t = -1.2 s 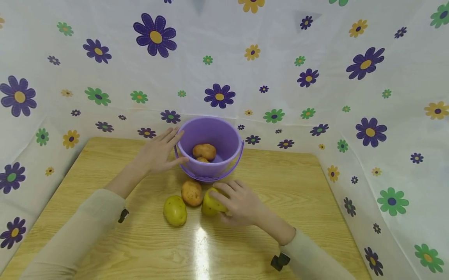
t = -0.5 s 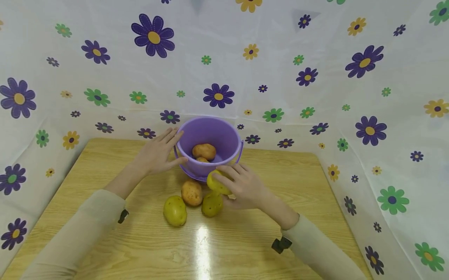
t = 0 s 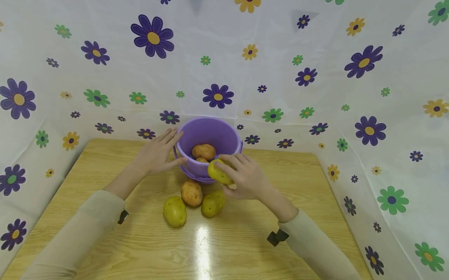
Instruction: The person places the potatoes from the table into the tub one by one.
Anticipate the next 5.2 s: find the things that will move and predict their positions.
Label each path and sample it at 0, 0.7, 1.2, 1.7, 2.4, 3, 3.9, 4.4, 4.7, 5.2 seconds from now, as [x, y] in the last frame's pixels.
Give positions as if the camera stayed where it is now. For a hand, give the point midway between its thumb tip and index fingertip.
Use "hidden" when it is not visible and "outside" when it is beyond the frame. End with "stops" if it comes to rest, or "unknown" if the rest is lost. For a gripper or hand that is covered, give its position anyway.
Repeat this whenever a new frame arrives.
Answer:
yellow-green potato: [220, 172] [220, 158] [218, 152] [213, 147] [210, 143] [209, 141] [215, 160] stops
right hand: [219, 173] [219, 159] [217, 153] [212, 148] [208, 145] [207, 143] [207, 143] [208, 140] [212, 141] [216, 147]

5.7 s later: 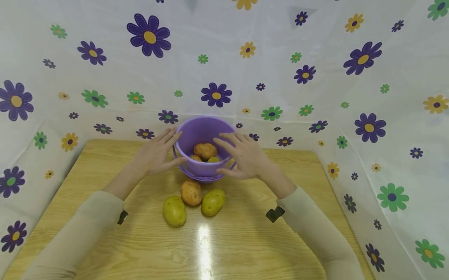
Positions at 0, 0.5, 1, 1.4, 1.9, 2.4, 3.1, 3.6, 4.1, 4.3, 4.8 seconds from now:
right hand: [217, 155] [219, 165] [220, 176] [220, 184] [218, 194] [215, 200] [213, 203] [212, 202] [211, 202] stops

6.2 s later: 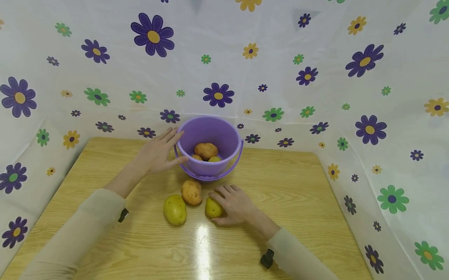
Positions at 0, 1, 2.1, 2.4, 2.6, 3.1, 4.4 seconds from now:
yellow-green potato with dark spots: [215, 206] [217, 203] [214, 191] [215, 187] [215, 185] [215, 174] [216, 149]
right hand: [213, 205] [214, 202] [212, 189] [212, 186] [213, 183] [213, 175] [212, 149]

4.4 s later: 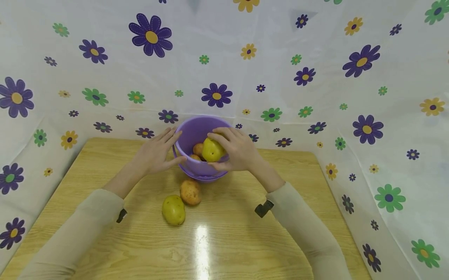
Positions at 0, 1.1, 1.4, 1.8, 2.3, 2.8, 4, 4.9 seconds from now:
yellow-green potato with dark spots: [214, 149] [210, 140] [208, 140] [209, 141] [209, 141] [206, 155] stops
right hand: [211, 149] [208, 140] [206, 141] [206, 143] [207, 142] [205, 137] [212, 147] [211, 164]

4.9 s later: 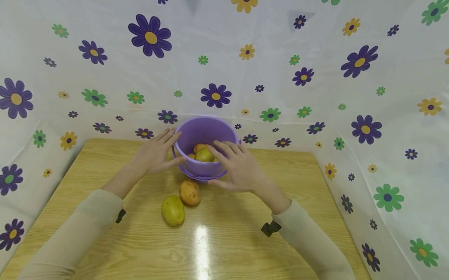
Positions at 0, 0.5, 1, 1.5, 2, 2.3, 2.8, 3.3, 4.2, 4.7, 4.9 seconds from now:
right hand: [210, 164] [208, 178] [201, 193] [195, 202] [189, 206] [188, 205] [188, 203] [187, 200] [193, 200] stops

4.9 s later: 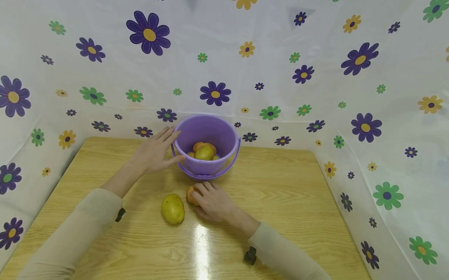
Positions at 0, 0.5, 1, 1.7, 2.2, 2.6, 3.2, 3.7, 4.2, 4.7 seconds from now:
orange-brown potato: [196, 195] [196, 195] [196, 197] [198, 198] [200, 195] [202, 193] [203, 190] [205, 184] [207, 179] [207, 173]
right hand: [195, 199] [194, 197] [195, 199] [197, 198] [199, 197] [201, 195] [202, 191] [203, 185] [205, 180] [205, 173]

